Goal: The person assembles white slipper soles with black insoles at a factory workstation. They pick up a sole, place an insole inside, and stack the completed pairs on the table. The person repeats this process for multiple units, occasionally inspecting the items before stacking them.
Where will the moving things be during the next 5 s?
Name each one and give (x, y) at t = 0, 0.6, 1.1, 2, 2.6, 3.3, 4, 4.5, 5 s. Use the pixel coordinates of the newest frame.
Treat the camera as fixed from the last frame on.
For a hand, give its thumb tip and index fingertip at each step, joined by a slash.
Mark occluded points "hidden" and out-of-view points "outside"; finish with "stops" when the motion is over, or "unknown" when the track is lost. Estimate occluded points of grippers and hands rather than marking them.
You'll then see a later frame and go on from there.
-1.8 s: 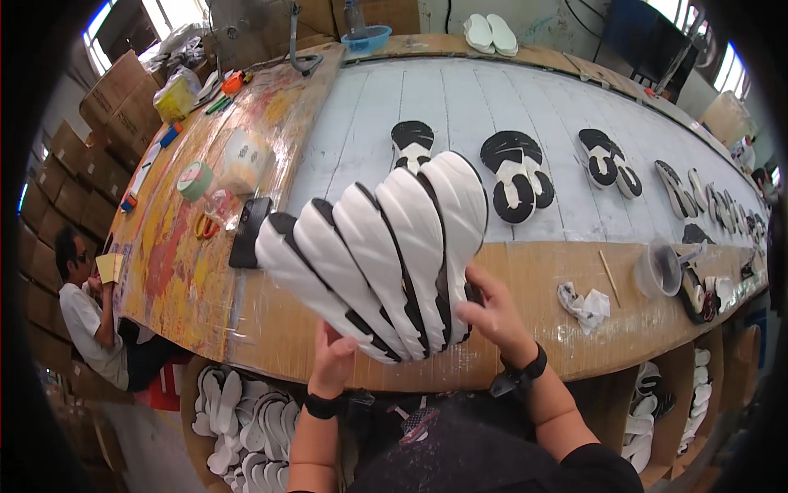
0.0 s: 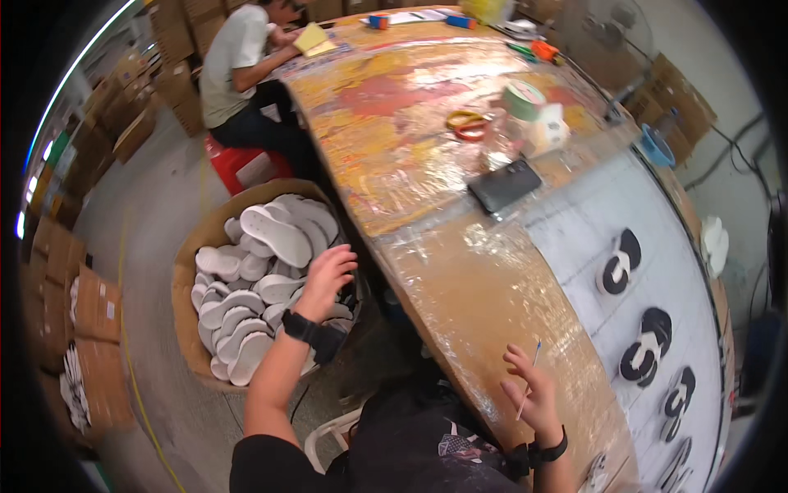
white sole with black tread: (619, 261) (593, 237) (610, 341) (620, 372) (600, 384) (609, 401) stops
white sole with black tread: (643, 349) (643, 349) (643, 349) (643, 349) (643, 349) (640, 313) (602, 377) (606, 373) (583, 365)
white sole with black tread: (659, 339) (659, 339) (659, 339) (659, 339) (659, 339) (659, 339) (659, 339) (659, 339) (630, 308)
thin pen with blue tip: (528, 382) (572, 389) hidden hidden (602, 435) hidden hidden (611, 449) hidden
left hand: (336, 256)/(342, 252) (589, 281)/(596, 245) (576, 378)/(586, 355) (603, 383)/(605, 345) (584, 347)/(587, 374) (553, 359)/(557, 324) (649, 353)/(647, 335) (610, 351)/(607, 352) (555, 376)/(567, 327)
right hand: (502, 382)/(508, 354) (567, 375)/(574, 362) (592, 380)/(603, 363) (593, 414)/(608, 387) (586, 428)/(606, 398) (641, 346)/(659, 335) (592, 429)/(584, 414) (574, 452)/(625, 416) (623, 335)/(630, 324)

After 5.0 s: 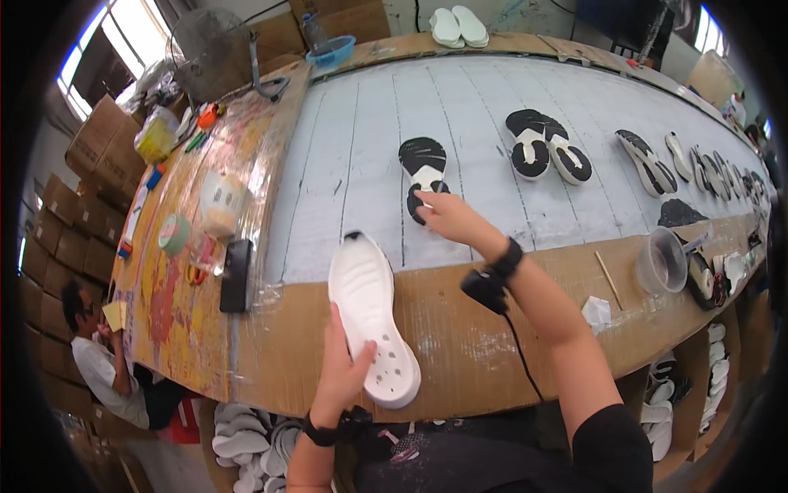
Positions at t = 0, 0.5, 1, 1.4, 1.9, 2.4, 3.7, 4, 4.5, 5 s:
white sole with black tread: (371, 317) (368, 344) stops
white sole with black tread: (425, 179) (427, 205) (397, 302) (343, 304) (343, 280) (371, 315) (368, 323) stops
white sole with black tread: (528, 144) (528, 144) (528, 144) (528, 144) (528, 144) (528, 144) (370, 278) (317, 388) (375, 305) (348, 321)
white sole with black tread: (565, 152) (565, 152) (565, 152) (565, 152) (565, 152) (565, 152) (565, 152) (565, 152) (565, 152) (467, 165)
thin pen with blue tip: hidden hidden hidden (466, 339) (468, 337) hidden hidden (458, 388) hidden hidden
left hand: (373, 343)/(336, 307) (343, 308)/(332, 276) (319, 256)/(341, 241) (344, 331)/(338, 282) (379, 340)/(300, 284) (356, 358)/(335, 319) (392, 315)/(362, 254) (318, 304)/(341, 271) (346, 341)/(349, 300) (320, 278)/(319, 250)
right hand: (419, 220)/(420, 200) (481, 222)/(475, 194) (480, 328)/(469, 301) (422, 370)/(419, 307) (431, 364)/(417, 315) (474, 188)/(489, 147) (466, 313)/(447, 282) (417, 402)/(395, 353) (497, 184)/(509, 158) (522, 209)/(507, 177)

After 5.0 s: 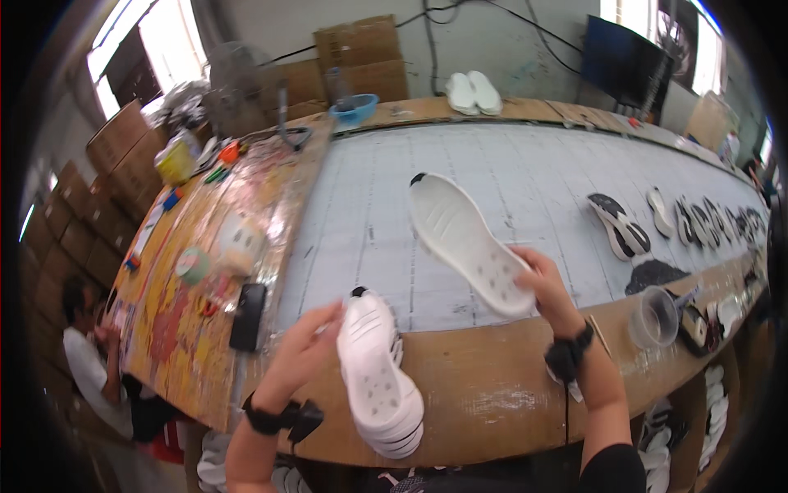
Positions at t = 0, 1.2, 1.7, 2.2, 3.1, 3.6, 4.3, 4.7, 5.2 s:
white sole with black tread: (385, 397) (385, 397) (385, 397) (381, 418) (444, 401) (453, 402) (453, 396) (452, 393) (449, 367)
white sole with black tread: (383, 387) (383, 387) (383, 387) (359, 407) (421, 405) (430, 406) (433, 403) (430, 401) (400, 376)
white sole with black tread: (379, 377) (379, 377) (379, 377) (327, 410) (378, 415) (398, 425) (409, 423) (400, 423) (350, 412)
white sole with black tread: (373, 364) (373, 364) (373, 364) (298, 410) (344, 420) (367, 440) (387, 440) (375, 440) (314, 443)
white sole with black tread: (472, 244) (363, 425) (375, 357) (275, 392) (340, 414) (356, 430) (366, 435) (359, 433) (288, 414)
thin pen with blue tip: hidden (462, 429) (414, 396) (387, 375) hidden hidden hidden hidden (474, 434)
left hand: (339, 328)/(339, 305) (330, 338)/(379, 333) (362, 350)/(364, 329) (280, 402)/(291, 384) (349, 418)/(371, 414) (364, 432)/(379, 427) (371, 442)/(372, 433) (369, 447)/(371, 425) (354, 443)/(309, 397)
right hand: (516, 279)/(505, 250) (422, 459)/(399, 409) (423, 384)/(423, 355) (351, 418)/(363, 364) (459, 406)/(460, 375) (461, 394)/(452, 373) (470, 392)/(464, 372) (460, 400)/(458, 375) (441, 433)/(442, 381)

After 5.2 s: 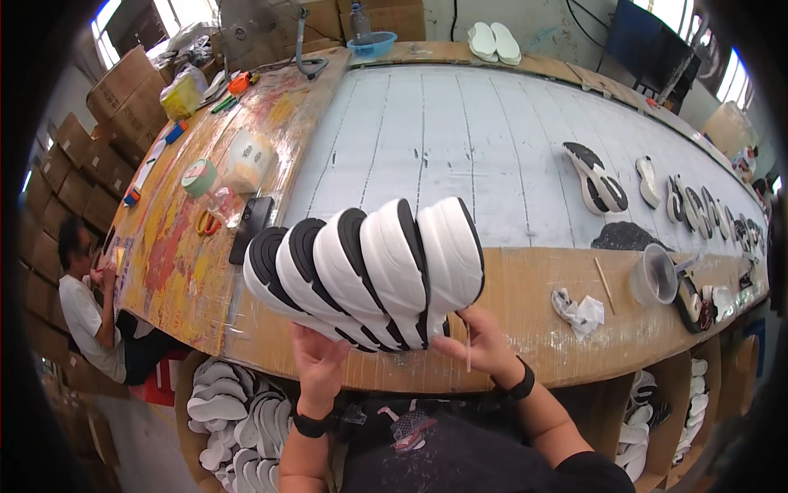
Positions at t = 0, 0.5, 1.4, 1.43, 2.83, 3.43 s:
white sole with black tread: (449, 265) (261, 336) (172, 445) (174, 445) hidden hidden
white sole with black tread: (401, 271) (243, 346) (181, 453) (182, 453) hidden hidden
white sole with black tread: (356, 277) (231, 351) (189, 459) (189, 458) hidden hidden
white sole with black tread: (323, 282) (261, 326) (195, 466) (196, 465) hidden hidden
white sole with black tread: (291, 287) (270, 311) (212, 470) (213, 468) hidden hidden
thin pen with blue tip: (468, 345) (389, 329) (277, 297) (280, 296) (370, 255) (369, 249)
left hand: (349, 345)/(308, 296) (315, 322)/(311, 300) (200, 473)/(207, 460) (200, 464)/(209, 452) (292, 311)/(292, 310) (295, 309)/(294, 305)
right hand: (436, 342)/(440, 286) (388, 336)/(376, 288) (283, 322)/(260, 301) (286, 321)/(264, 301) (361, 241)/(358, 237) (359, 245)/(357, 238)

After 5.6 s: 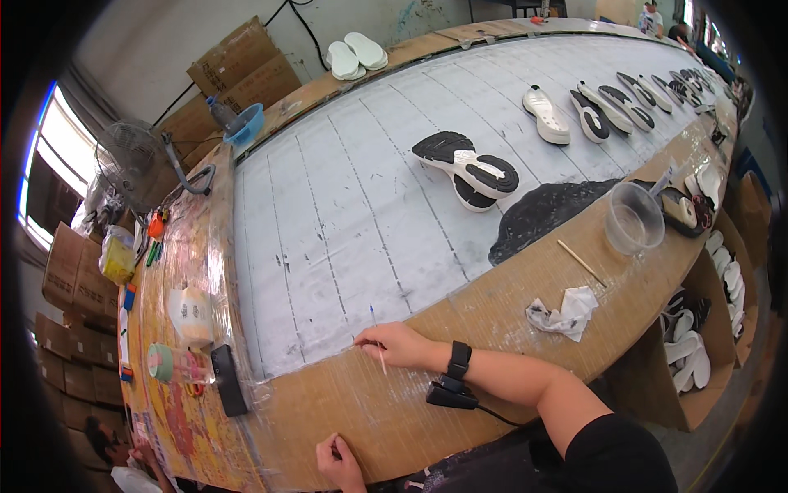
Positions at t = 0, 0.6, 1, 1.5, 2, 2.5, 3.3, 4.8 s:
thin pen with blue tip: (378, 340) (386, 337) (391, 336) (397, 334) (404, 331) (402, 334) (415, 323) (420, 321)
left hand: (341, 439)/(337, 435) (348, 439)/(344, 435) (346, 440)/(341, 436) (350, 442)/(350, 440) (355, 441)/(354, 440) (382, 454)/(375, 452) (388, 455)/(385, 453) (396, 452)/(390, 451)
right hand: (366, 348)/(360, 342) (374, 346)/(367, 340) (379, 344)/(372, 337) (385, 343)/(378, 336) (391, 340)/(383, 333) (391, 341)/(383, 335) (403, 327)/(393, 321) (405, 326)/(394, 315)

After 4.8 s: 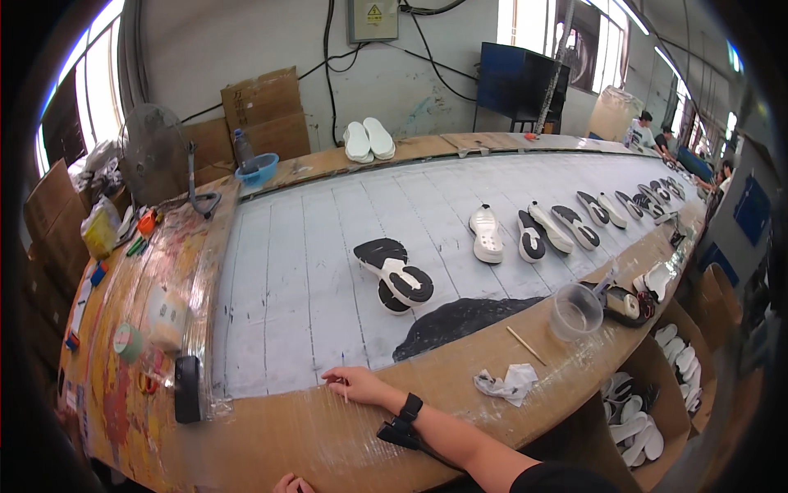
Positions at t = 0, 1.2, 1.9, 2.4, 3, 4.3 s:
thin pen with blue tip: (345, 385) (354, 392) (360, 390) (365, 384) hidden (430, 468)
white sole with black tread: (394, 269) (394, 269) (394, 269) (394, 269) (408, 279) (347, 447)
left hand: (304, 482)/(300, 481) (316, 485)/(312, 486) (321, 487)/(318, 487) (327, 488)/(323, 487) (322, 480)/(320, 473) (311, 431)/(360, 425)
right hand: (331, 386)/(324, 376) (343, 391)/(336, 386) (349, 391)/(341, 385) (352, 385)/(346, 380) (423, 311)/(418, 302) outside/(379, 464)

